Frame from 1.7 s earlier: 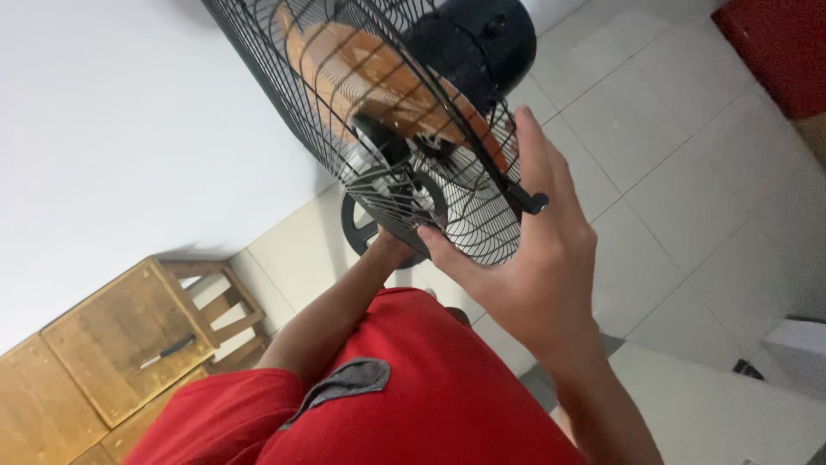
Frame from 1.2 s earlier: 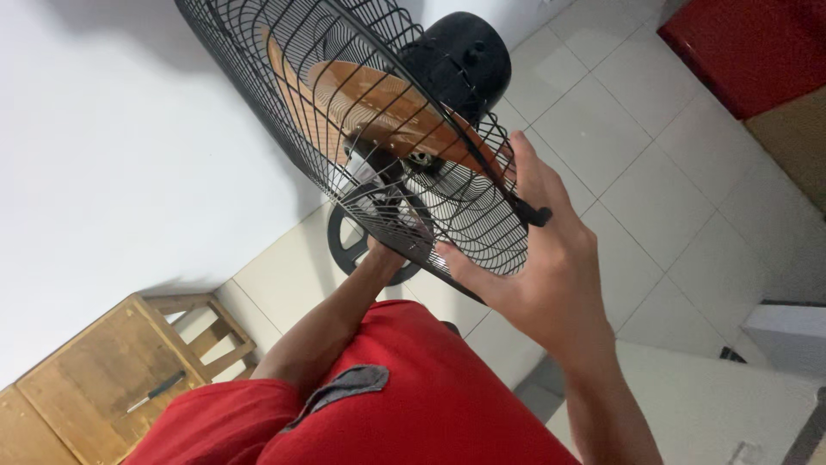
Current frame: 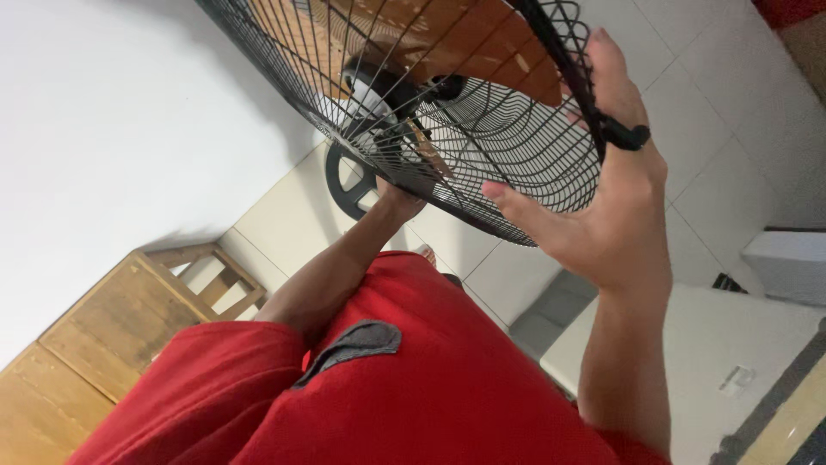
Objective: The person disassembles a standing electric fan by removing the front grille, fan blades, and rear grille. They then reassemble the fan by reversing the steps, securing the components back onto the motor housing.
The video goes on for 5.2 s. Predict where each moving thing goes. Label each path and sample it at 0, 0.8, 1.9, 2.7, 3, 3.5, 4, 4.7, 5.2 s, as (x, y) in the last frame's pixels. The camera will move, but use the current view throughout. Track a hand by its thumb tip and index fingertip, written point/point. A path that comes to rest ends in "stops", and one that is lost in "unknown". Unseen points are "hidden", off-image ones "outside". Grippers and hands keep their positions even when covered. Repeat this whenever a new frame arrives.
black standing fan with wire grille and orange blades: (407, 90) (367, 72) (443, 59) (436, 60) (433, 58) (432, 60) (418, 50) outside outside
left hand: (403, 143)/(421, 146) (371, 153)/(400, 141) (528, 141)/(420, 121) (524, 139)/(434, 109) (529, 141)/(443, 104) (523, 141)/(444, 104) (503, 165)/(437, 110) (488, 155)/(457, 174) outside
right hand: (483, 196)/(585, 61) (605, 182)/(566, 168) (523, 170)/(489, 90) (505, 168)/(487, 86) (511, 160)/(491, 88) (499, 157)/(493, 91) (498, 163)/(492, 95) (690, 150)/(658, 68) outside

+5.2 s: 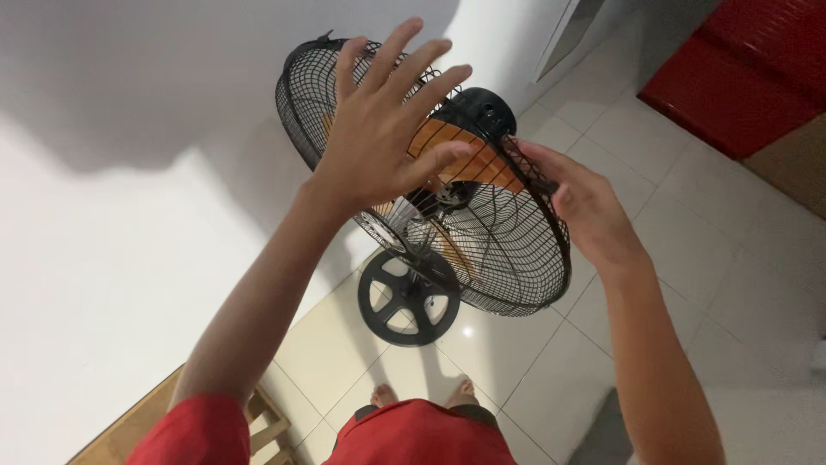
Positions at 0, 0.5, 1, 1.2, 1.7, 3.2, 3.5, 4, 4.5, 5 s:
black standing fan with wire grille and orange blades: (426, 187) (418, 175) (419, 165) (421, 164) (409, 161) (328, 144) (332, 147) (336, 146) (324, 130) (330, 132)
left hand: (463, 147)/(451, 77) (449, 121)/(445, 92) (438, 111)/(441, 89) (439, 112)/(444, 89) (419, 113)/(432, 89) (323, 173)/(346, 76) (326, 177)/(351, 80) (322, 153)/(350, 92) (310, 94)/(323, 23) (322, 154)/(322, 59)
right hand: (553, 188)/(517, 148) (548, 182)/(508, 144) (534, 202)/(511, 147) (530, 204)/(513, 151) (530, 194)/(507, 144) (329, 114)/(353, 94) (336, 129)/(349, 104) (367, 157)/(411, 114) (369, 135)/(389, 106) (370, 122)/(388, 99)

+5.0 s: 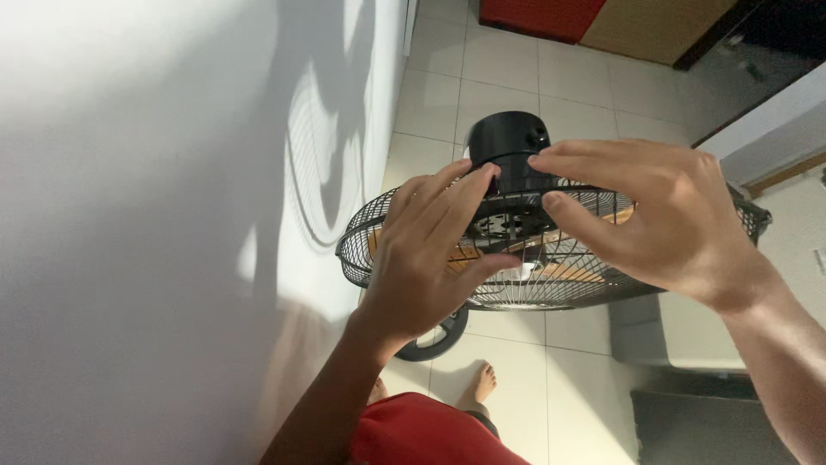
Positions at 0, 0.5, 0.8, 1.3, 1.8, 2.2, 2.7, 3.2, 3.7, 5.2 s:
black standing fan with wire grille and orange blades: (516, 239) (526, 242) (521, 244) (518, 243) (515, 240) (511, 238) (510, 240) (512, 242) (508, 238) (498, 237)
left hand: (525, 268)/(490, 169) (516, 266)/(504, 184) (519, 271)/(503, 172) (526, 251)/(510, 187) (503, 220)/(500, 191) (506, 218)/(497, 190) (492, 181)/(515, 165) (503, 184)/(518, 164) (473, 199)/(503, 188) (482, 218)/(481, 193)

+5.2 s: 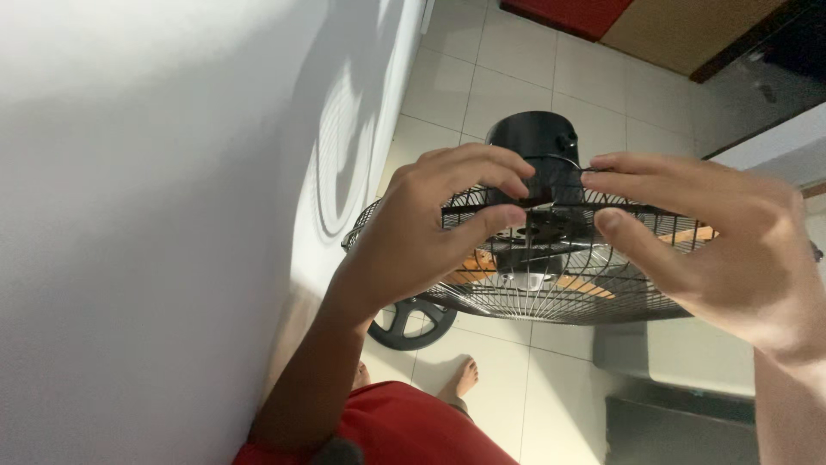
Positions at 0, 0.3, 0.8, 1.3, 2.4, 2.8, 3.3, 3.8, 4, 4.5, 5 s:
black standing fan with wire grille and orange blades: (536, 245) (537, 248) (541, 245) (548, 246) (553, 255) (705, 282) (727, 266) (716, 262) (737, 266) (734, 255) (737, 248)
left hand: (524, 224)/(525, 197) (521, 213)/(530, 194) (505, 226)/(549, 192) (510, 230)/(547, 188) (594, 277)/(576, 171) (775, 299)/outside outside (806, 263)/(815, 262) outside (811, 334)/outside (788, 308)/outside
right hand: (602, 217)/(604, 181) (603, 218)/(609, 183) (604, 216)/(606, 179) (592, 220)/(596, 182) (599, 200)/(612, 172) (785, 309)/(805, 242) (735, 332)/(776, 246) (730, 317)/(772, 239) (732, 320)/(773, 240) (725, 314)/(771, 236) (728, 305)/(769, 233)

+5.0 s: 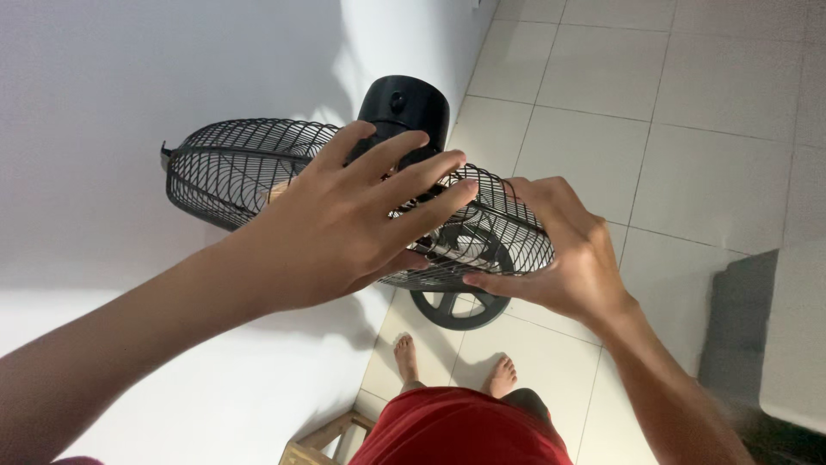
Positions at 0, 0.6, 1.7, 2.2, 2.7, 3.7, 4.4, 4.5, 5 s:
black standing fan with wire grille and orange blades: (364, 204) (349, 189) (224, 249) (207, 234) (202, 230) (209, 236) (241, 234) stops
left hand: (427, 276)/(472, 191) (425, 256)/(466, 188) (172, 225)/(184, 183) (178, 216)/(167, 181) (176, 216)/(168, 182) (164, 193)/(174, 180) (192, 185)/(260, 155) (192, 185)/(257, 156) (204, 193)/(258, 156)
right hand: (471, 277)/(508, 186) (465, 273)/(499, 185) (228, 275)/(245, 155) (243, 267)/(236, 152) (237, 261)/(234, 155) (256, 266)/(248, 158) (261, 248)/(236, 160) (261, 243)/(234, 156) (265, 251)/(234, 162)

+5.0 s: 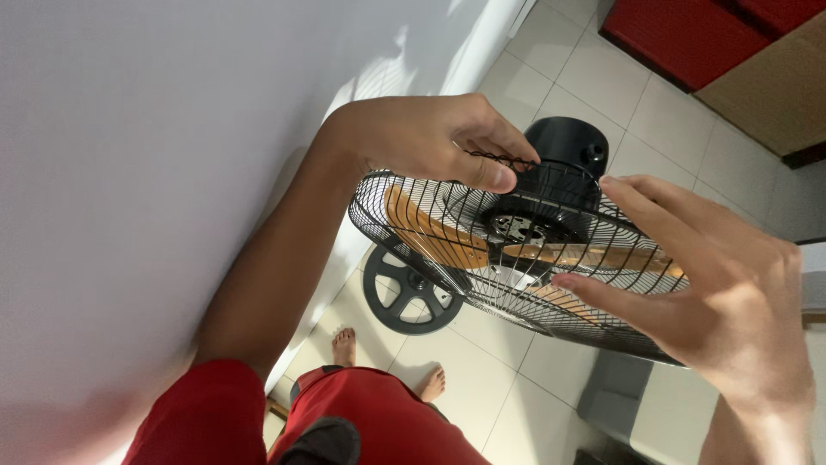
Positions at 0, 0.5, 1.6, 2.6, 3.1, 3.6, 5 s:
black standing fan with wire grille and orange blades: (527, 252) (524, 263) (564, 247) (504, 221) (497, 241) (516, 288) (494, 279)
left hand: (510, 190)/(527, 158) (512, 144)/(528, 110) (353, 203)/(362, 190) (346, 236)/(350, 225) (502, 349)/(511, 322) (517, 357)/(526, 351) (485, 356)/(497, 352)
right hand: (570, 285)/(614, 191) (580, 261)/(633, 178) (762, 437)/(741, 385) (688, 391)/(691, 382) (671, 362)/(652, 331) (600, 344)/(557, 292) (599, 356)/(563, 322)

